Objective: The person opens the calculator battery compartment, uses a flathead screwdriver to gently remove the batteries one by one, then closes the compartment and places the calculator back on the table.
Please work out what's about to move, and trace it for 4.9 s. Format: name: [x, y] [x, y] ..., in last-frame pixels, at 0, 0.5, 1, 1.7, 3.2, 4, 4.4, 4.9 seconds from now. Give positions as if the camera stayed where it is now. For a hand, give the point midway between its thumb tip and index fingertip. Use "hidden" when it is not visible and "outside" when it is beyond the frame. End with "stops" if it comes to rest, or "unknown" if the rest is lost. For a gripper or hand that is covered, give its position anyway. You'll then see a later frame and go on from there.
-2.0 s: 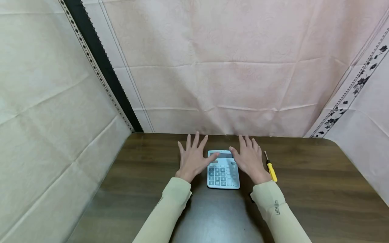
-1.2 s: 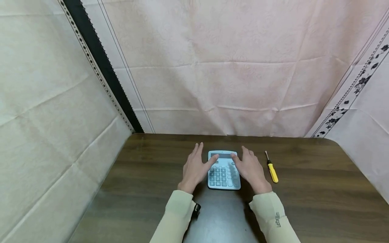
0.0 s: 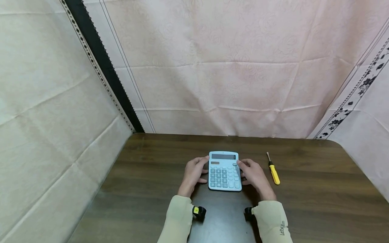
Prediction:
light blue calculator: [224, 171] [225, 171] [224, 167] [223, 161] [224, 154] [223, 164] [223, 167] [223, 168]
left hand: [206, 157] [209, 162] [207, 162] [207, 155] [206, 149] [206, 155] [208, 159] [210, 162]
right hand: [238, 162] [237, 165] [237, 162] [237, 155] [237, 153] [236, 156] [234, 160] [233, 162]

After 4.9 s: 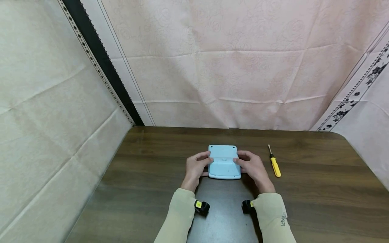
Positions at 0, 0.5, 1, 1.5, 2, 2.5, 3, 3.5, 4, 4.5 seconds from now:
right hand: [234, 156] [234, 157] [235, 158] [234, 156] [223, 161] stops

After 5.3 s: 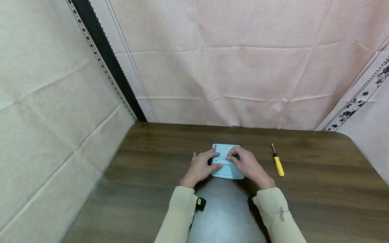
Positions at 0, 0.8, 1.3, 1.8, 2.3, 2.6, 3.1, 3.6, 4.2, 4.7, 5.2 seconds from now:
light blue battery cover: [227, 161] [231, 158] [240, 158] [247, 158] [252, 161] [252, 164] stops
right hand: [226, 159] [233, 154] [241, 153] [247, 153] [251, 156] [251, 160] [252, 161] [252, 161] [255, 158] [267, 156] [277, 157]

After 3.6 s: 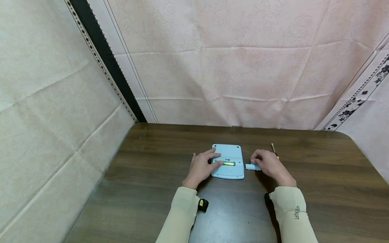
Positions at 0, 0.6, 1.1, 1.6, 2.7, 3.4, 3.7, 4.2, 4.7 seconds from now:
yellow-handled screwdriver: [276, 155] [276, 155] [276, 155] [276, 155] [277, 160] [280, 151] [282, 147] stops
right hand: [251, 161] [255, 158] [266, 156] [276, 157] [281, 170] [284, 157] [287, 149] [284, 142] [284, 139]

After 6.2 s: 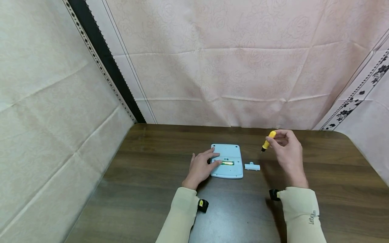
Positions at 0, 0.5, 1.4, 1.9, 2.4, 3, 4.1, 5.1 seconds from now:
yellow-handled screwdriver: [267, 144] [258, 145] [248, 145] [243, 147] [241, 148] [242, 148] [242, 148] [248, 147]
right hand: [270, 136] [261, 137] [249, 138] [244, 140] [242, 141] [243, 141] [244, 141] [253, 140]

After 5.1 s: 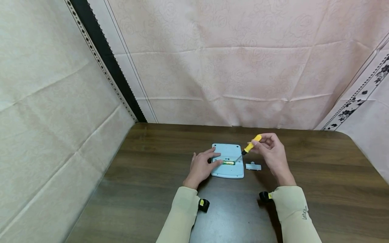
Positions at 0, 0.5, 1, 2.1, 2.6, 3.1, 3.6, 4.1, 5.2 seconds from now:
yellow-handled screwdriver: [249, 147] [250, 147] [242, 148] [243, 147] [247, 147] [246, 147] [245, 146] [249, 144] [274, 139]
right hand: [254, 140] [254, 139] [243, 141] [245, 141] [250, 139] [249, 138] [248, 138] [252, 136] [278, 133]

